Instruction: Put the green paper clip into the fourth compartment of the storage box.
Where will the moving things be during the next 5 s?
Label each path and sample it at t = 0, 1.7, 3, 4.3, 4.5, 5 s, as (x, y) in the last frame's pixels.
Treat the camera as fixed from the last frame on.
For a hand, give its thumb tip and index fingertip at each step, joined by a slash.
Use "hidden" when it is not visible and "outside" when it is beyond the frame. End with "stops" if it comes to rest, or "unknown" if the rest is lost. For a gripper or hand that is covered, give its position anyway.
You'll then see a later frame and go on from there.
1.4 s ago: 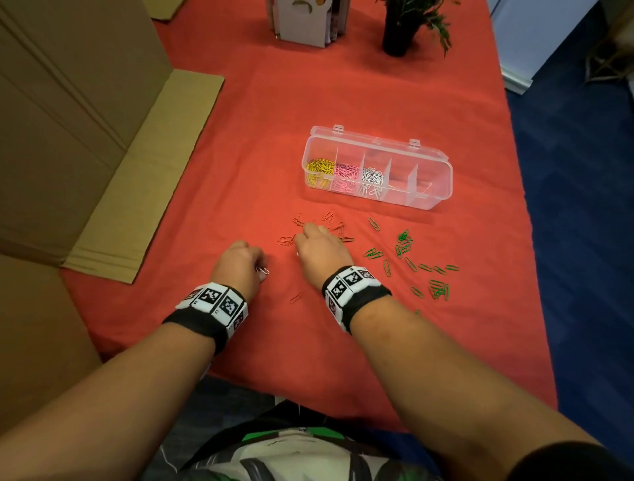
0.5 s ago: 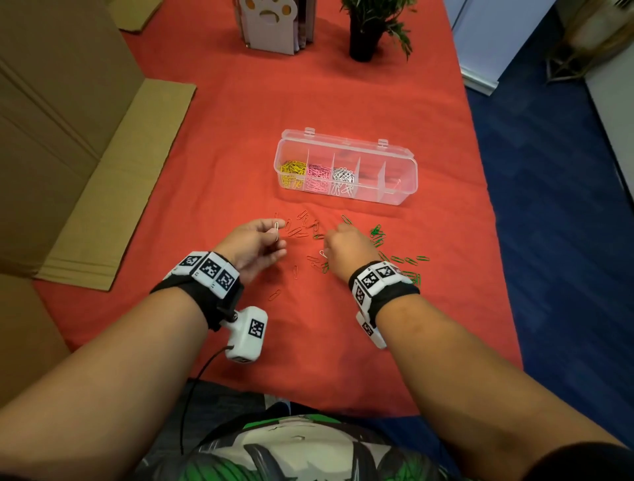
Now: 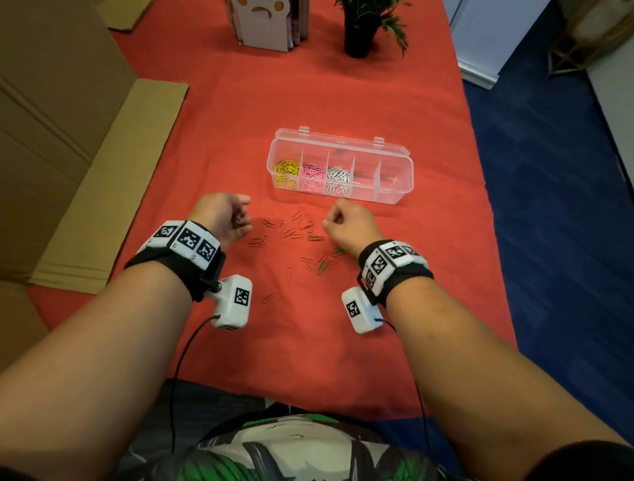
bunch of green paper clips: hidden (364, 230) (396, 272) (402, 280) (415, 271) (428, 267)
left hand: (240, 206)/(249, 200) (306, 177)/(313, 170) (338, 250)/(340, 244) (363, 255)/(378, 260) (363, 256)/(363, 250) (359, 254)/(367, 264)
right hand: (327, 224)/(328, 224) (376, 161)/(360, 147) (407, 285)/(405, 276) (416, 282)/(413, 276) (423, 275)/(412, 269) (426, 259)/(420, 251)

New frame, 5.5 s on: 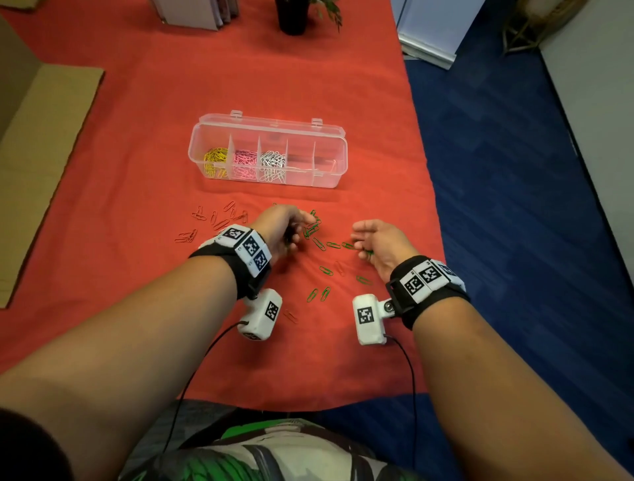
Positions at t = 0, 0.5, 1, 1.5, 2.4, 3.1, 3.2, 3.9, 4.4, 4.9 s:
bunch of green paper clips: (369, 253) (366, 246) (364, 239) (360, 239) (353, 238) hidden hidden hidden (347, 223) (331, 223)
bunch of green paper clips: (292, 234) (310, 217) (297, 209) (307, 222) hidden (306, 233) (307, 229) (308, 219) (309, 212) (294, 217)
left hand: (302, 223)/(314, 222) (309, 220)/(303, 213) (295, 211)/(297, 211) (303, 210)/(305, 228) (277, 207)/(291, 206) (305, 234)/(302, 228) (304, 230)/(298, 231) (294, 205)/(302, 215) (309, 215)/(301, 215) (294, 210)/(289, 213)
right hand: (366, 244)/(353, 228) (347, 247)/(346, 240) (361, 224)/(357, 224) (363, 242)/(364, 238) (353, 221)/(353, 227) (333, 249)/(335, 239) (334, 245)/(335, 239) (315, 239)/(323, 232) (347, 231)/(333, 224) (318, 226)/(315, 232)

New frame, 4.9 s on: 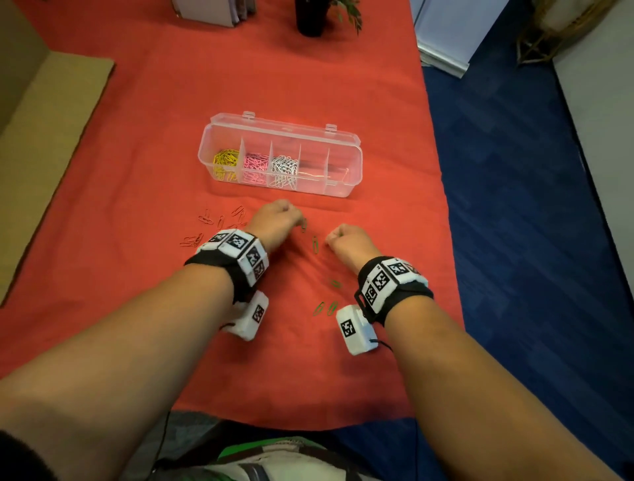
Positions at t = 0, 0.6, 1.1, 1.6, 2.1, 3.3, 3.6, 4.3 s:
bunch of green paper clips: (341, 233) (321, 232) (353, 226) (332, 199) (312, 172) stops
bunch of green paper clips: (303, 225) (255, 241) (307, 168) (312, 172) stops
few green paper clips: hidden hidden hidden hidden (260, 266) (269, 243) (274, 244) (282, 221)
left hand: (305, 220)/(301, 223) (252, 234)/(269, 224) (316, 152)/(305, 147) (278, 175)/(288, 168) (254, 262)/(257, 257) (262, 246)/(271, 245) (266, 239)/(274, 241) (275, 227)/(287, 214)
right hand: (329, 237)/(325, 243) (321, 236)/(317, 234) (347, 211)/(333, 209) (342, 171)/(325, 161) (329, 191)/(322, 197) (374, 272)/(370, 273) (374, 293)/(378, 283) (335, 281)/(336, 274)

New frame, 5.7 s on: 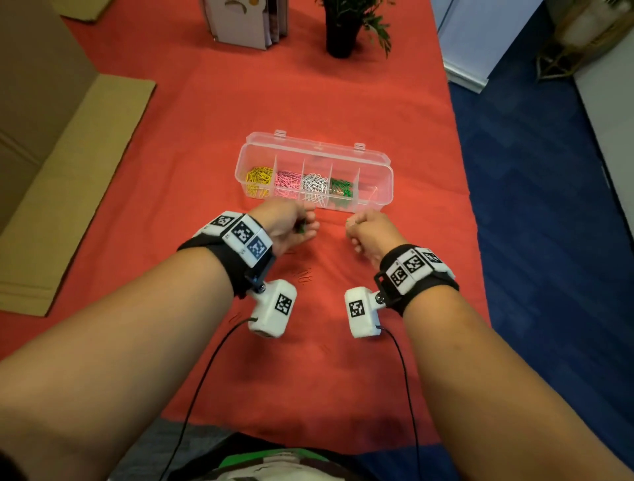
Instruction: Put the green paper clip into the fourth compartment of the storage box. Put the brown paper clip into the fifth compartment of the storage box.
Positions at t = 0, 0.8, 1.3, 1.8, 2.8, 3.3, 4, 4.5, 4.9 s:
left hand: (305, 215)/(317, 207) (303, 184)/(310, 175) (223, 254)/(228, 234) (231, 266)/(242, 258) (230, 252)/(237, 242) (239, 270)/(241, 267) (241, 317)/(236, 321) (233, 282)/(244, 287) (262, 276)/(254, 288)
right hand: (351, 232)/(347, 227) (363, 183)/(347, 173) (318, 227)/(308, 230) (298, 251)/(300, 249) (349, 181)/(347, 182) (300, 283)/(293, 262) (331, 287)/(315, 287) (313, 291)/(314, 279) (313, 263)/(309, 272)

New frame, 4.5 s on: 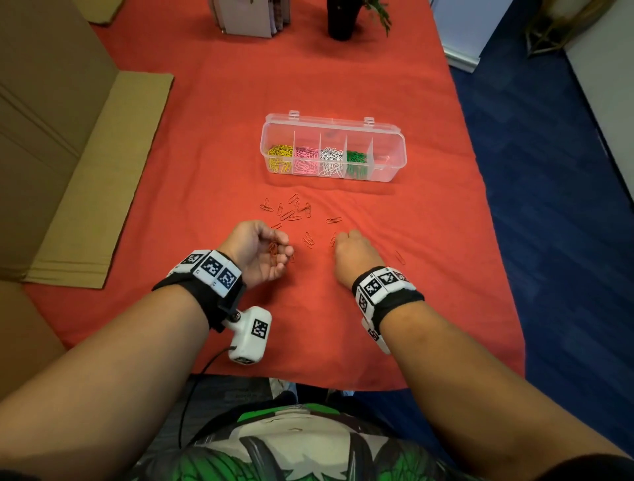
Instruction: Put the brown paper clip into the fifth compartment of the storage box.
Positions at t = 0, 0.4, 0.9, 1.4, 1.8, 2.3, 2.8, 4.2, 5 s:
bunch of brown paper clips: (273, 249) (283, 246) (294, 242) (305, 238) hidden hidden hidden hidden (266, 223)
bunch of brown paper clips: hidden hidden hidden (367, 234) hidden hidden hidden hidden (342, 211)
left hand: (275, 239)/(285, 241) (295, 238)/(289, 249) (288, 243)/(282, 252) (312, 223)/(318, 226) (313, 224)/(316, 230) (312, 243)/(311, 228) (323, 232)/(321, 242) (274, 195)/(281, 206) (269, 212)/(273, 214)
right hand: (341, 251)/(340, 242) (340, 224)/(339, 230) (334, 238)/(338, 231) (361, 216)/(360, 222) (354, 291)/(364, 291) (367, 275)/(371, 280) (411, 240)/(405, 245) (332, 218)/(330, 210) (328, 196)/(328, 201)

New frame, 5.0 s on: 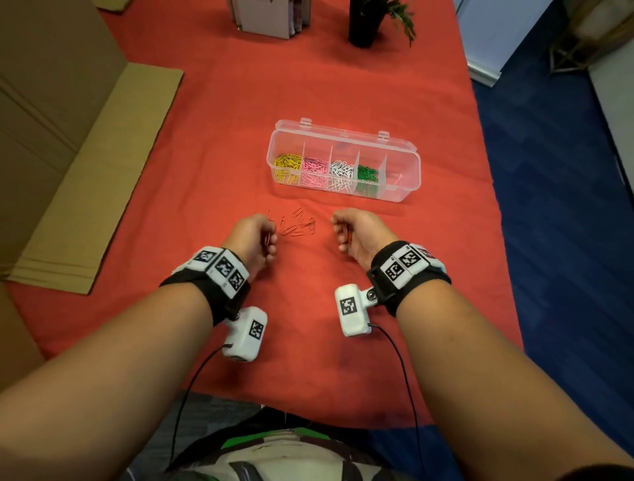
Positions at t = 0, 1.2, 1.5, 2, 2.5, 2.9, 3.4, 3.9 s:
bunch of brown paper clips: (348, 234) (340, 232) (339, 231) (337, 229) (335, 228) hidden hidden hidden
left hand: (270, 227)/(274, 231) (265, 222)/(270, 221) (276, 207)/(273, 219) (272, 217)/(266, 220) (268, 203)/(271, 209) (282, 197)/(284, 219) (286, 227)/(279, 216) (287, 227)/(282, 226)
right hand: (334, 216)/(333, 222) (334, 219)/(330, 218) (310, 226)/(301, 222) (306, 224)/(309, 215) (326, 211)/(325, 216) (310, 233)/(316, 222) (302, 239)/(304, 225) (315, 242)/(310, 232)

